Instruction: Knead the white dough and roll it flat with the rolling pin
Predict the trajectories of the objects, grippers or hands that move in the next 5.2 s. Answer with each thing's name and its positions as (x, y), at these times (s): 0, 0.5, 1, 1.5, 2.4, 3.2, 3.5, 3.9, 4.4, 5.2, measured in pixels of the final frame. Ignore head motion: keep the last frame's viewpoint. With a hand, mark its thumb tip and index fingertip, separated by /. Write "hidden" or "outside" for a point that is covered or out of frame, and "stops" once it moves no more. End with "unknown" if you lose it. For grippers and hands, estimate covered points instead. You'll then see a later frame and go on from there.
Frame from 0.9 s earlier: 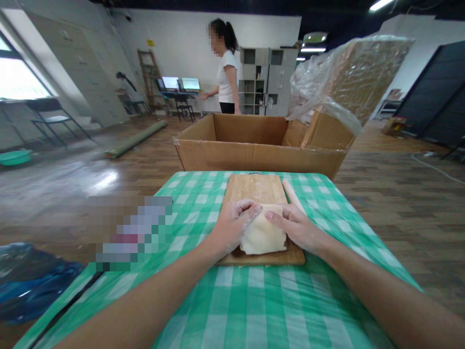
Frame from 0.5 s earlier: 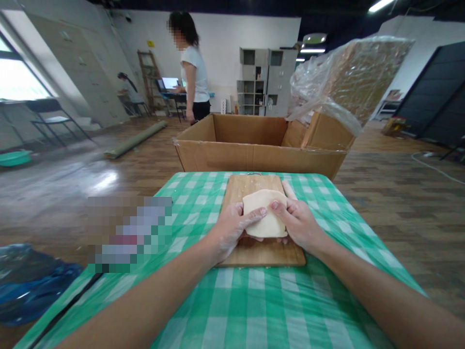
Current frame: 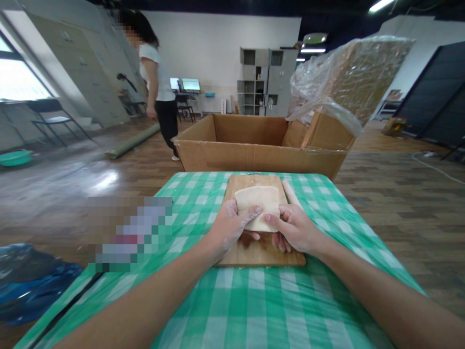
white dough sheet: (258, 207) (259, 206) (260, 205) (263, 206) (265, 235) (266, 239) (268, 232) (265, 228) (264, 231) (263, 219)
left hand: (265, 207)/(264, 198) (270, 218)/(268, 223) (272, 218)/(267, 222) (262, 206)/(265, 203) (268, 212)/(263, 225) (266, 211)/(263, 227) (274, 215)/(275, 217) (267, 210)/(267, 207) (264, 208)/(270, 211) (265, 206)/(266, 206)
right hand: (265, 216)/(272, 235) (262, 219)/(267, 237) (261, 223)/(263, 240) (262, 228)/(270, 238) (268, 212)/(274, 228) (269, 213)/(277, 229) (273, 206)/(278, 220) (263, 218)/(265, 224) (264, 216)/(260, 224) (261, 222)/(260, 231)

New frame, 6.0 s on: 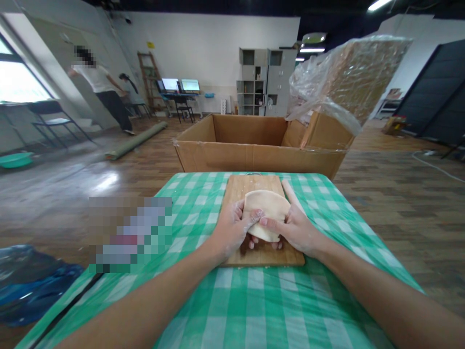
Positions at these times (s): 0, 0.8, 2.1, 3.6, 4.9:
white dough sheet: (267, 213) (269, 206) (259, 241) (264, 245) (263, 228)
left hand: (267, 209)/(265, 211) (264, 210)/(262, 222) (266, 213)/(259, 222) (272, 217)/(274, 224) (270, 212)/(269, 208)
right hand: (262, 220)/(259, 229) (262, 218)/(265, 232) (261, 216)/(258, 234) (266, 209)/(261, 228) (270, 206)/(261, 218)

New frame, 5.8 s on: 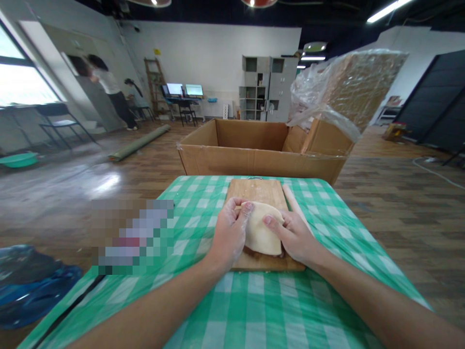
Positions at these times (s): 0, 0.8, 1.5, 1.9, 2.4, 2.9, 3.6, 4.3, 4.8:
white dough sheet: (262, 228) (264, 226) (260, 218) (259, 218) (260, 222) (262, 226) (259, 219) (259, 215) (258, 211)
left hand: (254, 202)/(251, 208) (270, 214)/(267, 215) (270, 218)/(268, 213) (268, 216)/(268, 208) (271, 218)/(269, 211) (275, 225)/(272, 215) (268, 216)/(266, 208) (268, 216)/(268, 206) (270, 221)/(270, 210)
right hand: (265, 219)/(262, 233) (273, 213)/(268, 233) (266, 218)/(268, 236) (271, 214)/(273, 237) (275, 208)/(274, 231) (276, 205)/(272, 225) (266, 217)/(271, 233) (266, 217)/(271, 238) (264, 218)/(271, 238)

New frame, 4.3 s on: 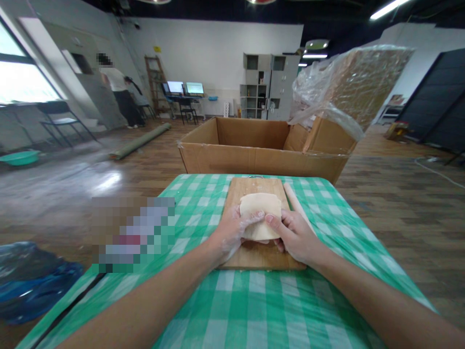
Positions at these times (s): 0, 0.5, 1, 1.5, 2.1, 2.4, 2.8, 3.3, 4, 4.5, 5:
white dough sheet: (261, 214) (260, 210) (260, 208) (260, 210) (258, 208) (256, 206) (262, 206) (261, 231) (263, 234) (271, 227) (266, 231)
left hand: (270, 215)/(270, 205) (272, 220)/(271, 209) (272, 220)/(271, 214) (268, 218)/(268, 217) (263, 213)/(264, 210) (259, 206)/(261, 207) (263, 212)/(263, 214) (264, 213)/(265, 207) (265, 211)/(260, 219) (266, 209)/(266, 216) (268, 214)/(264, 223)
right hand: (267, 216)/(273, 237) (266, 217)/(272, 237) (264, 219)/(274, 240) (263, 222)/(270, 237) (270, 213)/(270, 228) (272, 211)/(269, 227) (276, 205)/(271, 220) (267, 216)/(267, 223) (267, 217)/(268, 219) (275, 208)/(275, 212) (270, 212)/(266, 211)

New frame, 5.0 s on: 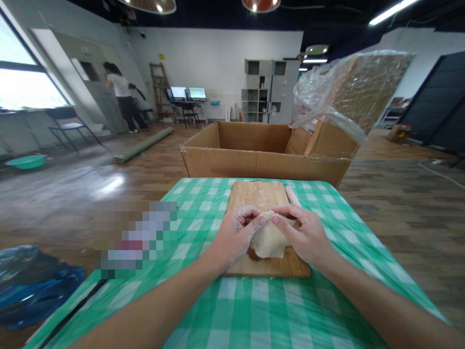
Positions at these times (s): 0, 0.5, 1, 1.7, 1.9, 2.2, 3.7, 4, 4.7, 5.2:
left hand: (271, 218)/(267, 228) (269, 214)/(271, 224) (272, 221)/(274, 230) (273, 219)/(275, 226) (274, 220)/(275, 229) (273, 224)/(274, 235) (270, 220)/(271, 223) (266, 217)/(264, 220) (270, 218)/(270, 215) (271, 219)/(270, 207)

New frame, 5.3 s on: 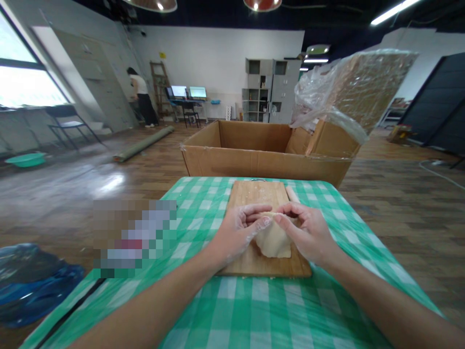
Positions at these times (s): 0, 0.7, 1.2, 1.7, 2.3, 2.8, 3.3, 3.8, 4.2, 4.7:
white dough sheet: (273, 237) (273, 240) (269, 242) (267, 238) (264, 236) (267, 239) (267, 237) (265, 231) stops
left hand: (273, 220)/(274, 209) (273, 222)/(272, 221) (267, 219)/(266, 220) (270, 218)/(273, 218) (267, 214)/(265, 214) (275, 225)/(269, 227) (273, 221)/(268, 227) (264, 210)/(265, 220) (263, 209)/(268, 218) (259, 208)/(263, 215)
right hand: (276, 217)/(274, 221) (274, 220)/(273, 224) (272, 221)/(271, 223) (272, 220)/(270, 222) (272, 220)/(268, 221) (273, 220)/(268, 216) (276, 212)/(277, 225) (283, 205)/(276, 218) stops

